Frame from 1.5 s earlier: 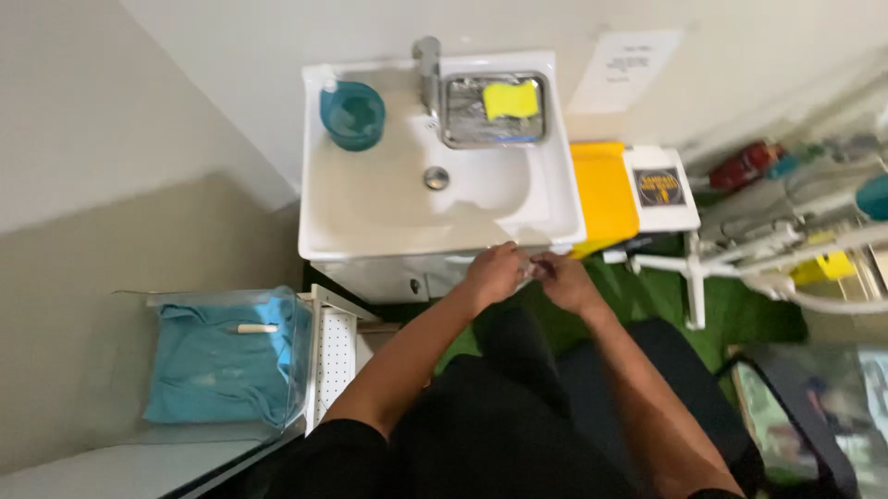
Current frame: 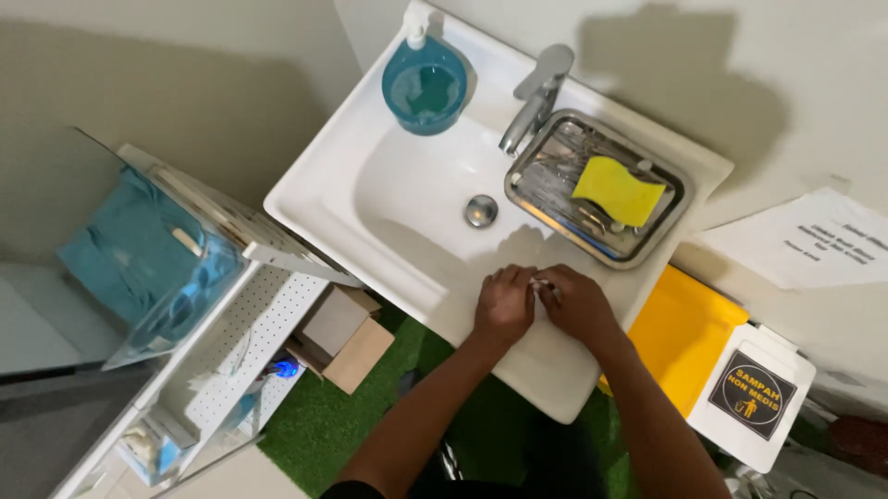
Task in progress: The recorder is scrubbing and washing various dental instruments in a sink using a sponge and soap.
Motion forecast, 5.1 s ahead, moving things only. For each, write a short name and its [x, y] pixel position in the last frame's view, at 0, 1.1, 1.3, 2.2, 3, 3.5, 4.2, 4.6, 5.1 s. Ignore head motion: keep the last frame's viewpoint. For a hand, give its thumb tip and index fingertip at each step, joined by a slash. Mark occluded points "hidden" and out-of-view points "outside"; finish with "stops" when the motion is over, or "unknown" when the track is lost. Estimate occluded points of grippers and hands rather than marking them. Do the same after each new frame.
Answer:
yellow and green sponge: [617, 191] [617, 191] [617, 191] [617, 191] [617, 191] [617, 191] [617, 191] [617, 191] [600, 163]
left hand: [531, 290]/[535, 271] [522, 270]/[520, 269] [526, 271]/[522, 267] [521, 269]/[519, 262] [524, 270]/[522, 262] [526, 282]/[519, 273] [527, 283]/[523, 273] [527, 272]/[520, 252] [527, 265]/[520, 245]
right hand: [539, 292]/[535, 280] [544, 277]/[537, 275] [548, 279]/[535, 273] [534, 279]/[532, 274] [537, 280]/[541, 283] [537, 282]/[533, 279] [537, 292]/[535, 286] [564, 251]/[561, 244] [599, 181]/[616, 151]

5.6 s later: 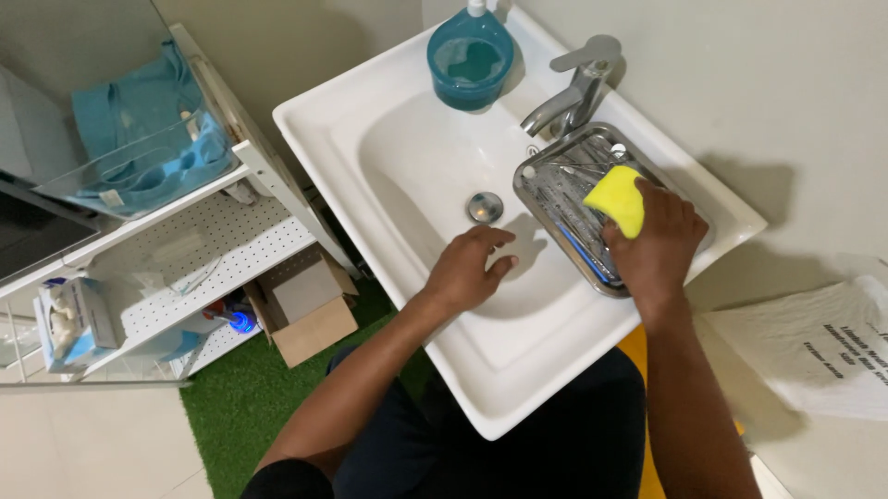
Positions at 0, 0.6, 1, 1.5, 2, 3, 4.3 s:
yellow and green sponge: [619, 200] [655, 191] [641, 193] [654, 191] [683, 193] [631, 194] [623, 186]
metal dental tweezers: hidden hidden hidden hidden hidden [565, 151] [520, 200]
left hand: [513, 261]/[512, 239] [536, 195]/[543, 176] [572, 211]/[588, 209] [582, 217]/[599, 210] [592, 209]/[616, 202] [562, 142]/[578, 136] [522, 203]/[530, 178]
right hand: [612, 226]/[638, 183] [642, 212]/[685, 181] [630, 216]/[668, 183] [639, 213]/[685, 183] [665, 212]/[719, 190] [628, 215]/[672, 184] [611, 214]/[639, 169]

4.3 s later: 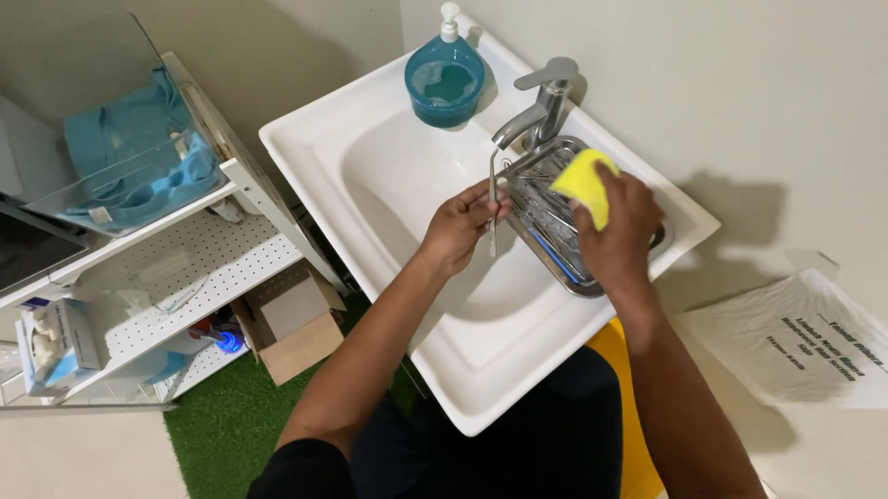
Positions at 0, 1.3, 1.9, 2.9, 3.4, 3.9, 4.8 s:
yellow and green sponge: [587, 186] [471, 199] [461, 191] [469, 198] [479, 175] [498, 157] [443, 217]
metal dental tweezers: [493, 202] [468, 207] [450, 199] [455, 216] [456, 219] [459, 203] [440, 217]
left hand: [494, 205]/[501, 182] [473, 227]/[472, 210] [449, 212]/[457, 196] [460, 228]/[468, 216] [457, 233]/[461, 213] [455, 225]/[458, 212] [419, 212]/[433, 186]
right hand: [574, 210]/[595, 167] [483, 220]/[460, 187] [471, 220]/[461, 168] [473, 225]/[453, 191] [484, 209]/[463, 174] [495, 189]/[493, 147] [465, 238]/[437, 210]

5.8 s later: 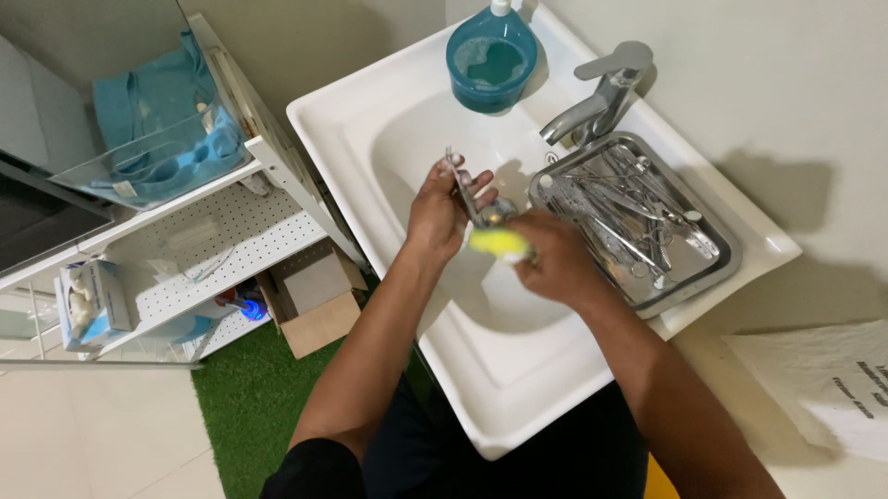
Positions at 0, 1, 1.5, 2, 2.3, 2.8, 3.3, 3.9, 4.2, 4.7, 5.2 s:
yellow and green sponge: [499, 241] [510, 215] [528, 187] [544, 203] [516, 212] [577, 185] [534, 200] [520, 224] [510, 219] [506, 263] [593, 176]
metal dental tweezers: [465, 195] [504, 220] [498, 210] [485, 193] [492, 204] [487, 184] [501, 199] [496, 196] [489, 189] [464, 192] [467, 215]
left hand: [445, 165]/[462, 162] [501, 236]/[510, 214] [495, 222]/[503, 207] [482, 210]/[490, 193] [486, 218]/[497, 201] [484, 204]/[488, 187] [495, 211]/[503, 194] [490, 213]/[498, 191] [487, 210]/[494, 186] [458, 185]/[472, 175] [464, 196]/[468, 189]
right hand: [518, 249]/[500, 219] [536, 226]/[511, 195] [544, 206]/[533, 174] [531, 195]/[542, 178] [512, 215]/[529, 189] [567, 176]/[582, 166] [526, 189]/[538, 173] [516, 210]/[523, 176] [506, 204]/[514, 174] [497, 260]/[496, 231] [589, 169]/[606, 155]

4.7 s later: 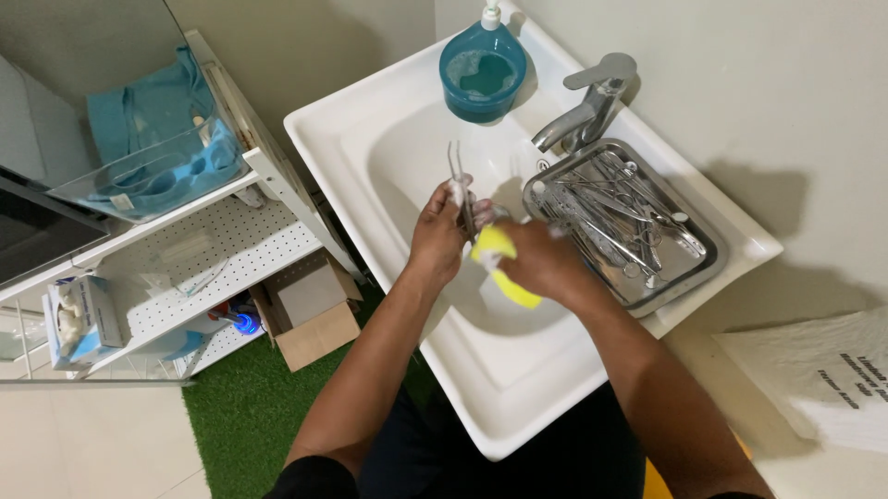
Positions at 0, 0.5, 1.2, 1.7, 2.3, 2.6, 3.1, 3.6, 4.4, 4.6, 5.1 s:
yellow and green sponge: [505, 266] [588, 181] [660, 186] [681, 185] [691, 184] [696, 193] [536, 208] [605, 177] [607, 204] [544, 203] [507, 185]
metal dental tweezers: [463, 197] [465, 220] [462, 235] [471, 199] stops
thin metal dental probe: hidden hidden hidden hidden hidden [571, 178] [507, 212] [500, 191] [482, 188] [476, 190] [470, 189]
left hand: [456, 191]/[469, 181] [461, 202]/[465, 195] [458, 207]/[435, 194] [557, 202]/[565, 186] [598, 225]/[611, 218] [538, 189]/[553, 179] [503, 228]/[508, 213] [495, 216]/[499, 201] [476, 212]/[492, 192] [492, 216]/[501, 209] [491, 175]/[500, 183]
right hand: [497, 263]/[495, 234] [584, 173]/[600, 160] [666, 176]/[690, 171] [694, 177]/[712, 180] [706, 176]/[721, 180] [710, 190]/[734, 189] [532, 207]/[550, 179] [609, 157]/[635, 152] [622, 165]/[569, 161] [555, 170]/[538, 167] [552, 153]/[557, 129]

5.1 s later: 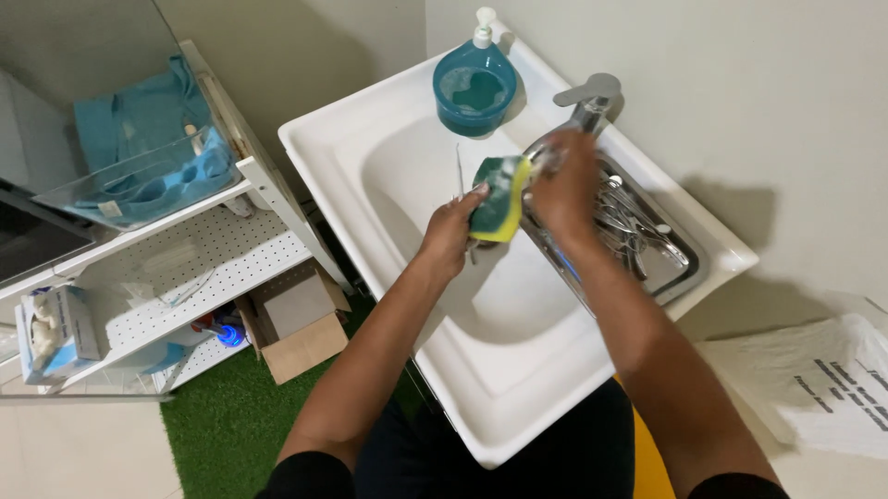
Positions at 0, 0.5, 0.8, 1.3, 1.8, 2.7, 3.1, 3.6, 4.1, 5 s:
yellow and green sponge: [499, 198] [493, 211] [489, 208] [489, 203] [488, 196] [535, 190] [562, 172] [591, 167] [551, 196] [550, 188]
thin metal dental probe: [463, 201] [468, 209] [469, 206] [469, 204] [463, 202] [487, 223] [490, 212] stops
left hand: [484, 188]/[492, 196] [490, 196]/[486, 208] [486, 195]/[484, 203] [482, 193]/[486, 199] [476, 188]/[486, 195] [486, 232]/[491, 219] [482, 229]/[484, 216] [481, 220]/[492, 220] [491, 228]/[496, 219] [487, 221]/[494, 215]
right hand: [544, 168]/[549, 144] [590, 106]/[577, 80] [527, 209]/[504, 189] [583, 151]/[589, 102] [559, 172]/[558, 123] [538, 194]/[546, 162] [555, 173]/[582, 148] [576, 162]/[605, 143] [540, 198]/[542, 175] [533, 195]/[550, 161]

